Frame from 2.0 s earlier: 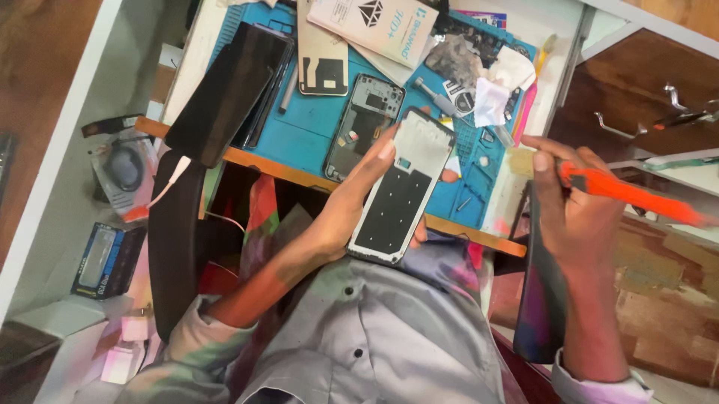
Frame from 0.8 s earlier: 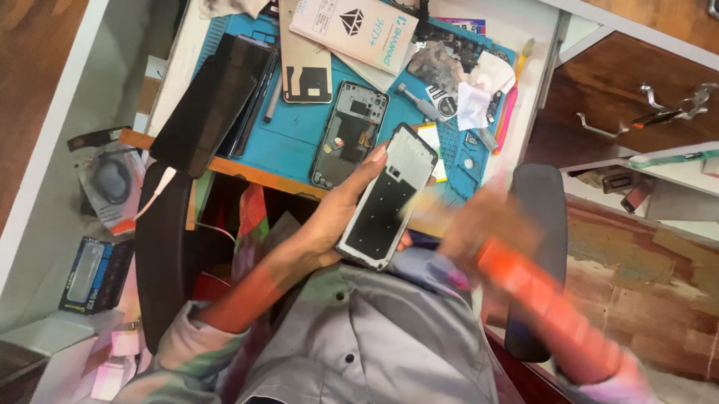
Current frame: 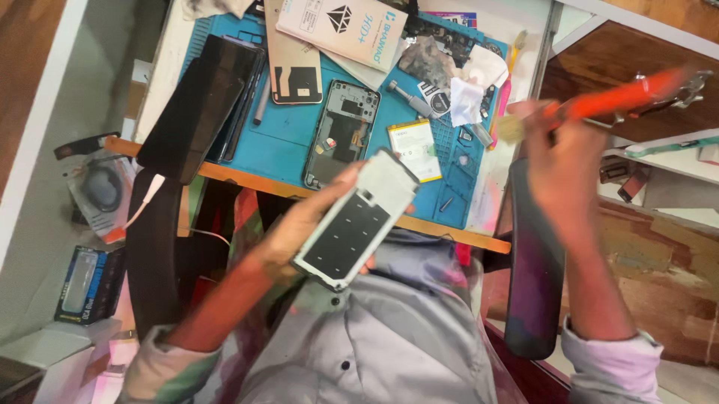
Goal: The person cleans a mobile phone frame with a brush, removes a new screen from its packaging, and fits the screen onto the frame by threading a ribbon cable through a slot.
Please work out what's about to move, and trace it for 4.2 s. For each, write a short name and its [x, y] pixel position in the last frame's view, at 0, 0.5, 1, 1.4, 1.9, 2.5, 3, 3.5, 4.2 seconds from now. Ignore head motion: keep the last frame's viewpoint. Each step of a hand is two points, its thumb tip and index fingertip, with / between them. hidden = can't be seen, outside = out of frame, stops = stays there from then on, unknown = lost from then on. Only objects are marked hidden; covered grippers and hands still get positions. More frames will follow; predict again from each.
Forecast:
silver and black phone frame: [357, 220] [350, 186] [365, 186] [365, 244] [365, 248] [374, 150] [377, 155] [381, 153] [365, 178]
orange-handled brush: [590, 104] [512, 96] [479, 96] stops
left hand: [343, 176]/[378, 159] [318, 127]/[379, 119] [330, 127]/[371, 102] [330, 169]/[394, 147] [332, 168]/[405, 160] [364, 212]/[270, 57] [353, 215]/[278, 61] [366, 208]/[296, 83] [378, 219]/[348, 117]
right hand: [524, 107]/[520, 115] [502, 96]/[522, 136] [514, 100]/[493, 117] [472, 209]/[476, 223] [486, 218]/[490, 245] [489, 168]/[470, 187] [482, 174]/[474, 210] [470, 163]/[468, 195] [424, 157]/[463, 103]

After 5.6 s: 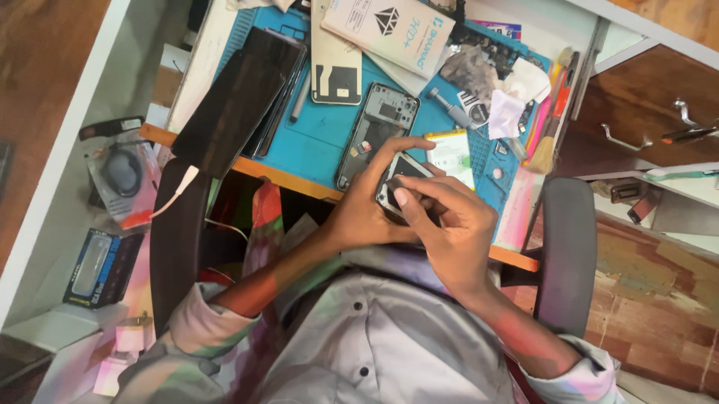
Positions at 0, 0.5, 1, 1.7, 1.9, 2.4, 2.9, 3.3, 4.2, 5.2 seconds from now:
silver and black phone frame: [411, 189] [413, 185] [412, 188] [410, 189] [408, 190] [407, 189] [407, 187] [406, 187] [415, 192] [403, 206]
small dark scraping blade: [395, 184] [396, 184] [395, 185] [392, 185] [391, 186] [392, 185] [381, 197] [387, 192] [383, 209] [438, 152]
left hand: [430, 234]/[425, 144] [432, 234]/[429, 149] [432, 232]/[426, 150] [430, 228]/[420, 164] [429, 223]/[417, 168] [429, 228]/[418, 165] [427, 227]/[417, 166] [431, 229]/[416, 166] [429, 233]/[421, 168] [397, 169]/[432, 137]
right hand: [404, 198]/[406, 178] [403, 196]/[408, 178] [401, 198]/[406, 180] [400, 197]/[405, 180] [398, 197]/[406, 180] [398, 196]/[406, 179] [389, 207]/[390, 188] [395, 200]/[396, 184] [391, 217]/[389, 200] [442, 173]/[444, 156]

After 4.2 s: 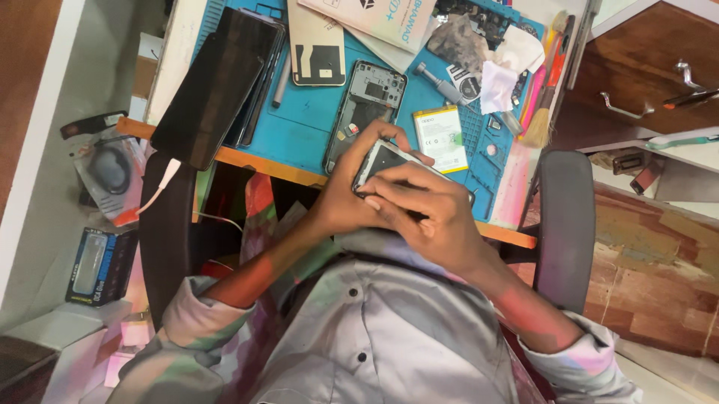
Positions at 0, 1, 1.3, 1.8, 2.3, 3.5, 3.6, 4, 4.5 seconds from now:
silver and black phone frame: [397, 175] [384, 190] [388, 197] [386, 198] [386, 198] [383, 188] stops
small dark scraping blade: [363, 194] [416, 131] [420, 128] [417, 129] [413, 130] [385, 157] [387, 155] [383, 158] [366, 173]
left hand: [412, 217]/[401, 149] [372, 152]/[411, 115] [378, 148]/[422, 125] [377, 146]/[423, 125] [378, 149]/[415, 128] [370, 135]/[418, 176] [367, 135]/[417, 182] [352, 134]/[416, 180] [354, 137]/[409, 183]
right hand: [372, 202]/[368, 184] [422, 153]/[424, 135] [423, 144]/[427, 124] [420, 144]/[426, 126] [417, 145]/[424, 126] [387, 168]/[388, 148] [390, 168]/[390, 148] [386, 172]/[389, 152] [373, 184]/[371, 168]

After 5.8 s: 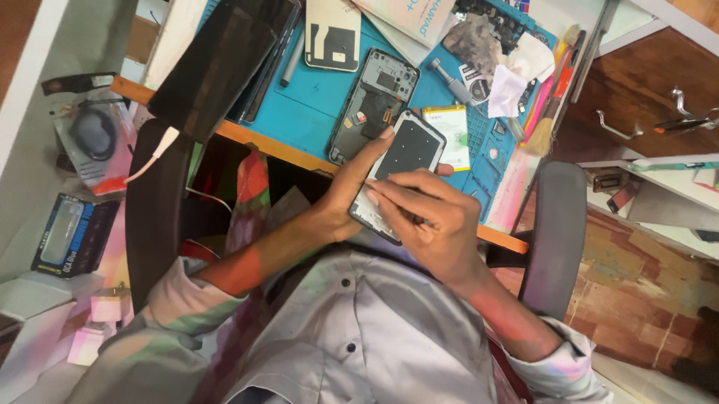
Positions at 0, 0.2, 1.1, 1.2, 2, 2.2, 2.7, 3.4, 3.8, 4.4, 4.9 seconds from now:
small dark scraping blade: hidden hidden hidden hidden hidden hidden hidden hidden [446, 123] [436, 117] [427, 117]
left hand: [383, 137]/[416, 138] [386, 135]/[412, 139] [381, 130]/[428, 135] [384, 131]/[426, 136] [384, 136]/[422, 138] [397, 136]/[422, 147] [397, 145]/[426, 156] [395, 134]/[426, 123] [394, 137]/[431, 109] [401, 141]/[423, 113] [401, 136]/[426, 112]
right hand: [375, 196]/[377, 178] [386, 180]/[390, 166] [371, 209]/[369, 193] [371, 206]/[371, 190] [365, 215]/[362, 198] [370, 222]/[362, 206] [378, 224]/[363, 211] [409, 209]/[397, 203] [447, 136]/[452, 120] [437, 127]/[444, 113] [431, 129]/[439, 111]

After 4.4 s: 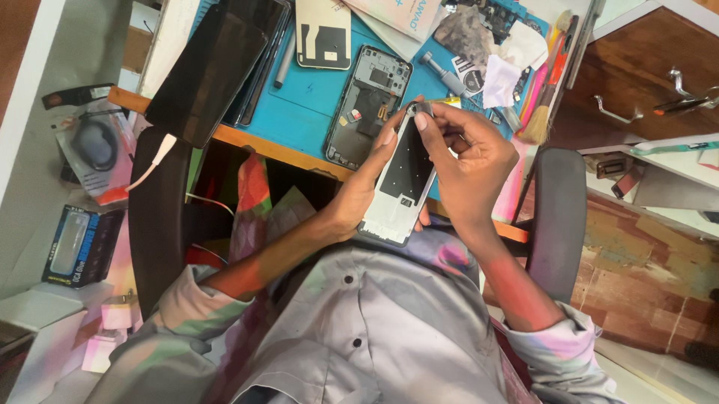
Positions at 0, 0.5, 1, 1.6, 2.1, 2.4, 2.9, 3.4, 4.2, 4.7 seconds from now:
silver and black phone frame: [401, 176] [400, 176] [391, 177] [387, 177] [387, 178] [385, 177] [386, 177] [385, 173] [383, 163] [382, 164]
small dark scraping blade: [422, 109] [413, 110] [395, 126] [380, 144] [375, 152] [368, 161] hidden hidden hidden hidden
left hand: [389, 135]/[411, 107] [388, 130]/[414, 105] [377, 126]/[410, 105] [365, 119]/[409, 105] [364, 120]/[413, 148] [364, 123]/[406, 138] [374, 129]/[407, 147] [372, 128]/[405, 138] [364, 117]/[401, 115] [365, 114]/[403, 104]
right hand: [424, 120]/[430, 105] [418, 122]/[425, 103] [400, 135]/[405, 120] [389, 156]/[388, 139] [384, 163]/[383, 146] [377, 174]/[374, 155] [373, 179]/[372, 163] [364, 187]/[366, 171] [349, 220]/[342, 207] [355, 219]/[344, 210]

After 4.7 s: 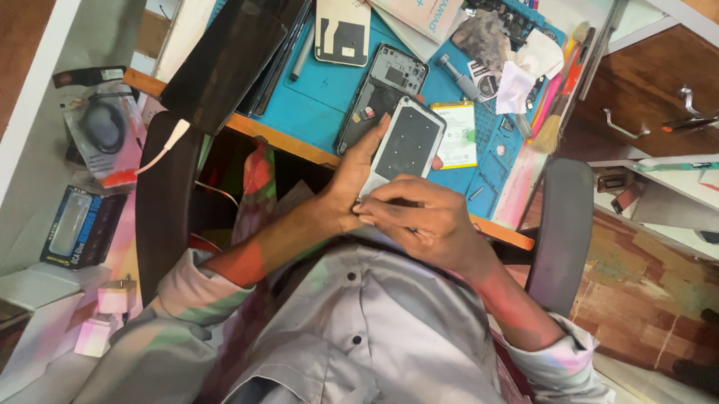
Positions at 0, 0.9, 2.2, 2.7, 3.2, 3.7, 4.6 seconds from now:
silver and black phone frame: [400, 164] [411, 172] [398, 171] [391, 181] [427, 124] [420, 134] [408, 158]
small dark scraping blade: hidden [450, 102] [387, 159] hidden hidden hidden [392, 120]
left hand: [386, 112]/[425, 104] [397, 125]/[446, 141] [387, 116]/[432, 130] [392, 116]/[430, 82] [428, 184]/[383, 48] [427, 179]/[393, 68] [428, 197]/[417, 100]
right hand: [372, 217]/[363, 207] [451, 113]/[461, 100] [395, 171]/[394, 154] [479, 122]/[462, 123] [498, 123]/[530, 126] [523, 112]/[513, 119] [401, 136]/[408, 117]

